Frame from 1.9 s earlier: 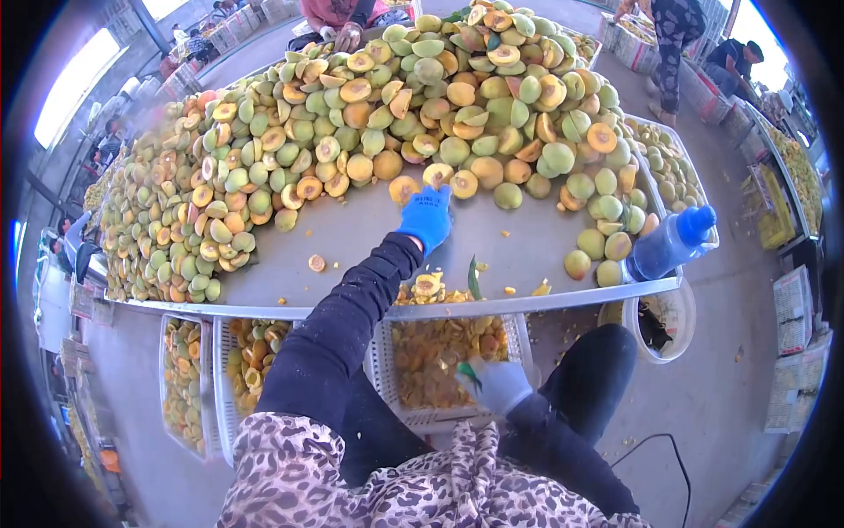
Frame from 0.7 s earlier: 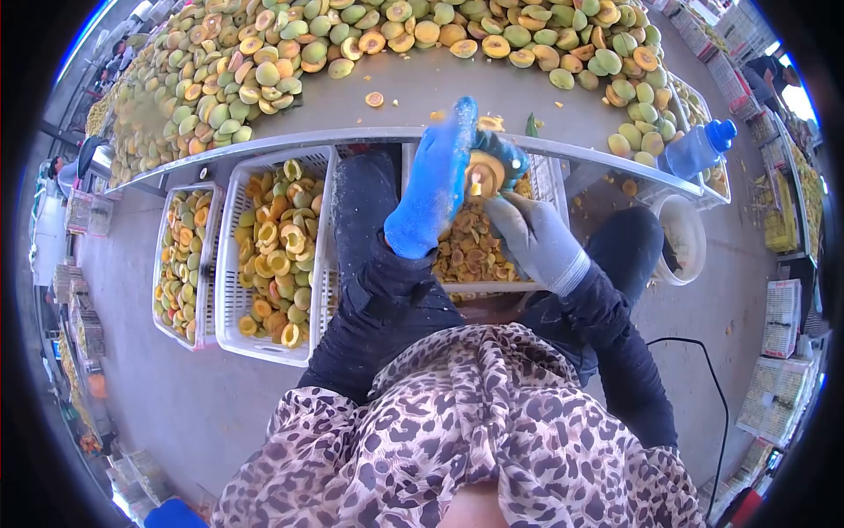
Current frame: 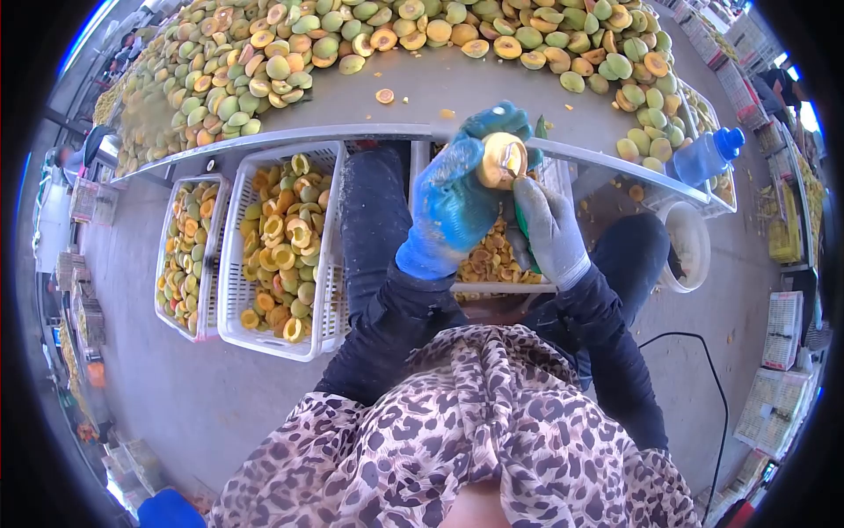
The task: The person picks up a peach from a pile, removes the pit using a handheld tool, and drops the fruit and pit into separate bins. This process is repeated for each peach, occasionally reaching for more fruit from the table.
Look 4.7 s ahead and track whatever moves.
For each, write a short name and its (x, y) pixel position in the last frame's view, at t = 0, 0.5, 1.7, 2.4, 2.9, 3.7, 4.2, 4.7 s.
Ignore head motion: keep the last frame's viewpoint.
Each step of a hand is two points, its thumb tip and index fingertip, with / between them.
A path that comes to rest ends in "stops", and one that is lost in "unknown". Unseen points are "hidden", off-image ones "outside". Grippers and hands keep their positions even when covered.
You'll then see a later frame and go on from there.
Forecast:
green-handled pitting tool: (514, 191) (501, 211) (487, 253) (512, 249) (508, 206) (551, 206) (542, 198) (562, 144)
orange peach half: (501, 160) (479, 196) (471, 208) (474, 192) (453, 209) hidden hidden hidden
left hand: (456, 127)/(505, 119) (469, 164)/(477, 150) (431, 155)/(491, 184) (436, 160)/(468, 159) (419, 164)/(457, 161) (515, 36)/(510, 27) (531, 79)/(528, 57) (513, 75)/(530, 88)
right hand: (516, 187)/(503, 209) (495, 224)/(508, 220) (485, 229)/(486, 271) (527, 225)/(526, 274) (502, 216)/(517, 208) (544, 208)/(548, 208) (537, 199)/(545, 206) (555, 154)/(562, 142)

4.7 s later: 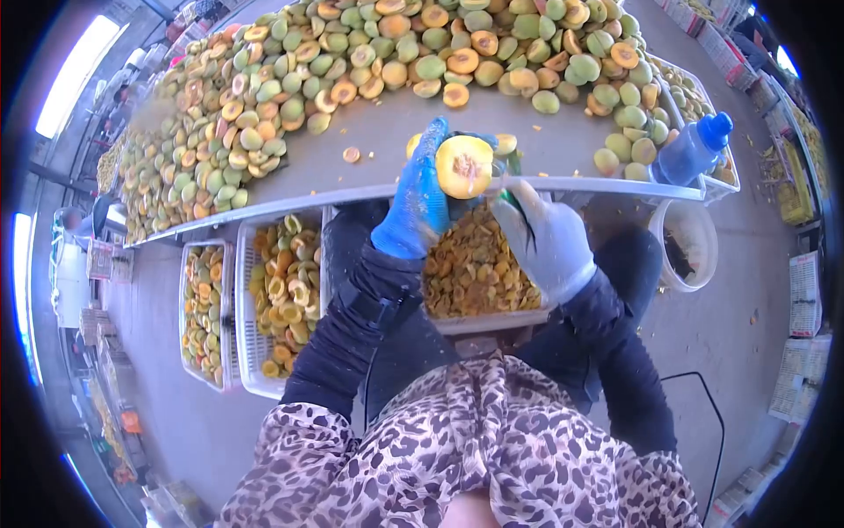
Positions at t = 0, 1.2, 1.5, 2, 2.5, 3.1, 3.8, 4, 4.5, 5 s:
green-handled pitting tool: (506, 197) (463, 313) (481, 236) (506, 231) (475, 262) (432, 232) (445, 314) (458, 312) (480, 274) (448, 263)
yellow peach half: (464, 166) (441, 226) (424, 226) (401, 297) hidden hidden hidden hidden hidden hidden
yellow peach half: (415, 145) (415, 145) (415, 145) (415, 145) (426, 143) (405, 217) (404, 268) (419, 272) (399, 214) (420, 280)
left hand: (445, 131)/(472, 135) (399, 198)/(447, 188) (400, 209)/(416, 194) (374, 262)/(380, 272) (422, 137)/(409, 123) (358, 184)/(412, 173) (355, 219)/(425, 238) (382, 228)/(435, 243) (367, 208)/(394, 185) (388, 239)/(432, 249)
right hand: (498, 212)/(509, 193) (469, 276)/(469, 331) (469, 245)/(486, 244) (495, 239)/(512, 233) (470, 268)/(483, 261) (424, 242)/(441, 240) (433, 283)/(445, 328) (442, 285)/(460, 326) (475, 264)/(478, 284) (446, 275)/(461, 258)

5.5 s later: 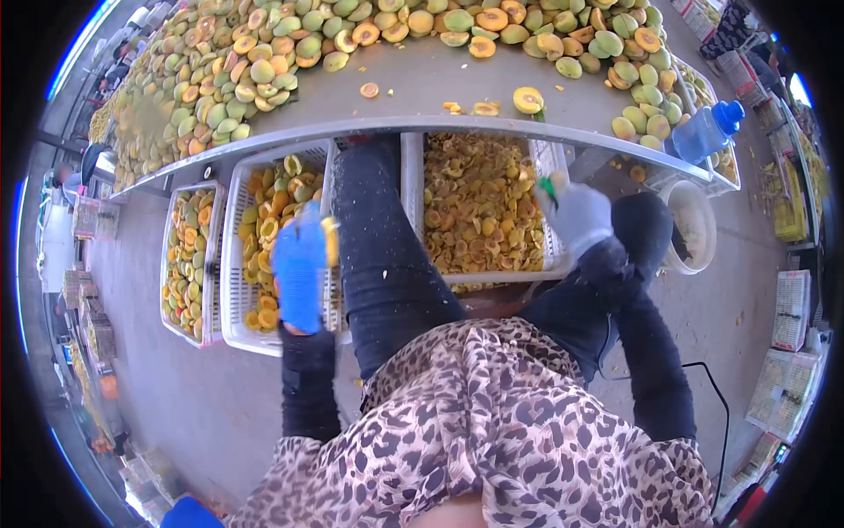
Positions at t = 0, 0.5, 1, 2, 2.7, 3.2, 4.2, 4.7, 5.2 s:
green-handled pitting tool: (545, 186) (530, 211) (552, 137) (540, 238) (528, 204) (536, 204) (538, 197) (527, 205) (566, 119)
small yellow-green peach half: (527, 100) (536, 96) (525, 120) (519, 180) (481, 158) (431, 126) hidden hidden hidden
left hand: (335, 205)/(353, 209) (539, 100)/(524, 78) (515, 89)/(529, 95) (515, 120)/(540, 166) (464, 118)/(488, 123) (394, 100)/(433, 94) (336, 141)/(331, 124) (557, 66)/(565, 45) (513, 45)/(530, 54)
right hand: (537, 187)/(553, 188) (524, 218)/(539, 218) (548, 147)/(537, 160) (532, 199)/(530, 260) (526, 170)/(515, 212) (525, 206)/(538, 210) (533, 195)/(544, 201) (521, 207)/(533, 210) (565, 128)/(555, 123)

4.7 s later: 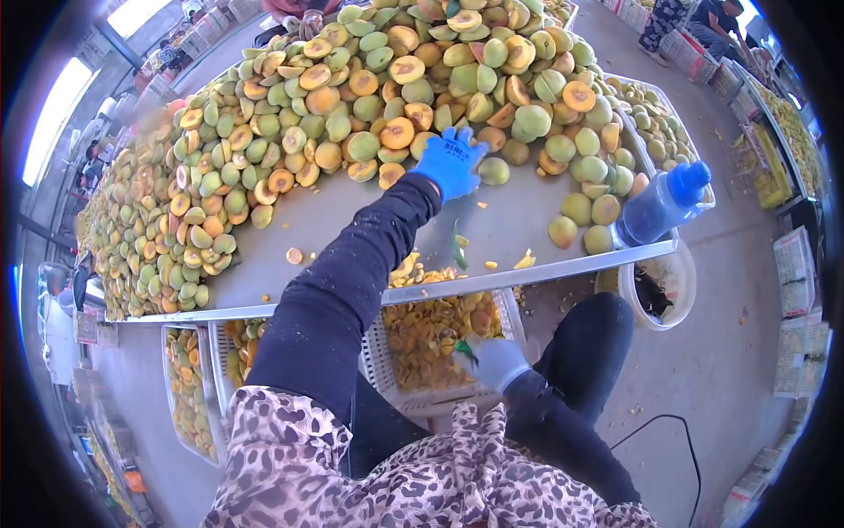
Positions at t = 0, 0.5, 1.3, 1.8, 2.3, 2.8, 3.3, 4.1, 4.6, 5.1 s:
green-handled pitting tool: (463, 348) (460, 311) (425, 436) (436, 444) (419, 358) (426, 376) (460, 333) (406, 403) (410, 450) (437, 365)
large yellow peach half: hidden (408, 270) (402, 375) (395, 349) (384, 378) hidden hidden hidden hidden hidden
green-skinned peach half: hidden hidden (424, 248) (424, 248) (424, 248) (424, 248) (412, 270) (374, 404) (372, 437) (365, 363)
left hand: (474, 179)/(480, 146) (380, 246)/(410, 234) (368, 357)/(409, 345) (359, 321)/(389, 315) (375, 376)/(363, 351) (403, 293)/(396, 254) (396, 246)/(430, 238) (355, 394)/(373, 355) (334, 405)/(384, 403) (333, 345)/(356, 333)
right hand: (456, 355)/(471, 350) (455, 329)/(451, 313) (414, 415)/(427, 444) (428, 422)/(440, 452) (420, 369)/(441, 365) (424, 381)/(442, 377) (455, 348)/(463, 343) (403, 415)/(407, 409) (393, 432)/(417, 456) (424, 373)/(453, 369)

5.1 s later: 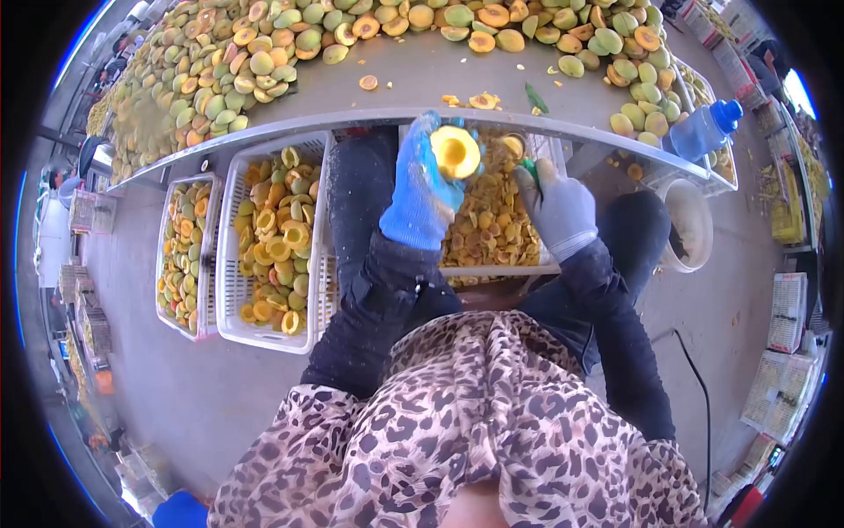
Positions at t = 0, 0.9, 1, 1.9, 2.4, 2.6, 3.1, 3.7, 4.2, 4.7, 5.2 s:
green-handled pitting tool: (527, 168) (495, 203) (497, 214) (520, 111) (533, 142) (531, 149) (529, 184) (527, 173) (516, 184) (508, 192) (525, 225)
orange-fleshed peach half: (455, 32) (455, 32) (455, 32) (502, 82) (510, 106) (510, 115) (517, 131) (520, 136) (508, 155) (500, 149) (496, 155)
left hand: (428, 121)/(453, 119) (427, 46)/(425, 35) (438, 33)/(435, 25) (454, 35)/(512, 52) (447, 52)/(520, 65) (449, 63)/(518, 71) (496, 71)/(529, 98) (468, 81)/(519, 98) (483, 84)/(525, 126) (444, 94)/(509, 123) (462, 105)/(509, 140)
right hand: (517, 169)/(538, 180) (491, 206)/(504, 213) (491, 211)/(505, 217) (519, 114)/(514, 123) (522, 148)/(518, 143) (520, 156)/(514, 153) (528, 164)/(514, 202) (519, 169)/(508, 184) (511, 181)/(512, 209) (505, 179)/(497, 218) (515, 183)/(518, 248)

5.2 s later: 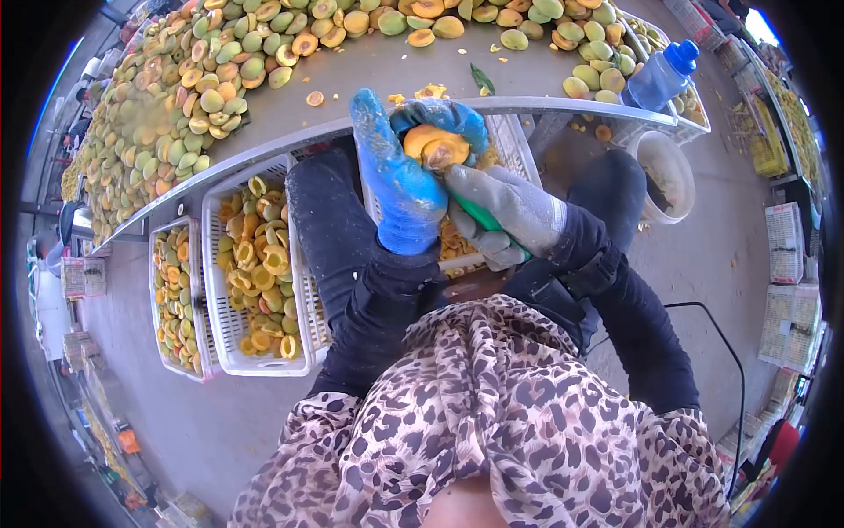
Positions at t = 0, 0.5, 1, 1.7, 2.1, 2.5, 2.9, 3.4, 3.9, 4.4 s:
green-handled pitting tool: (476, 211) (474, 217) (449, 162) (478, 184) (484, 167) (459, 110) (441, 166) (457, 204) (491, 190) (486, 151)
orange-fleshed peach half: (435, 147) (435, 147) (423, 160) hidden hidden hidden hidden hidden hidden hidden
small orange peach half: (421, 37) (421, 37) (421, 37) (421, 37) (423, 24) (437, 86) (422, 141) (426, 155) (404, 143) (374, 223)
left hand: (389, 105)/(447, 128) (402, 104)/(432, 112) (414, 155)/(409, 140) (411, 43)/(401, 40) (427, 20)/(423, 22) (413, 51)/(447, 65) (400, 84)/(454, 117) (372, 107)/(437, 137) (354, 101)/(417, 106) (340, 197)/(351, 182)
right hand: (457, 170)/(475, 235) (463, 184)/(482, 240) (446, 167)/(471, 165) (475, 187)/(488, 188) (481, 171)/(494, 170) (453, 121)/(466, 114) (434, 176)/(450, 175) (444, 178)/(450, 220) (472, 162)/(476, 201) (472, 158)/(493, 159)

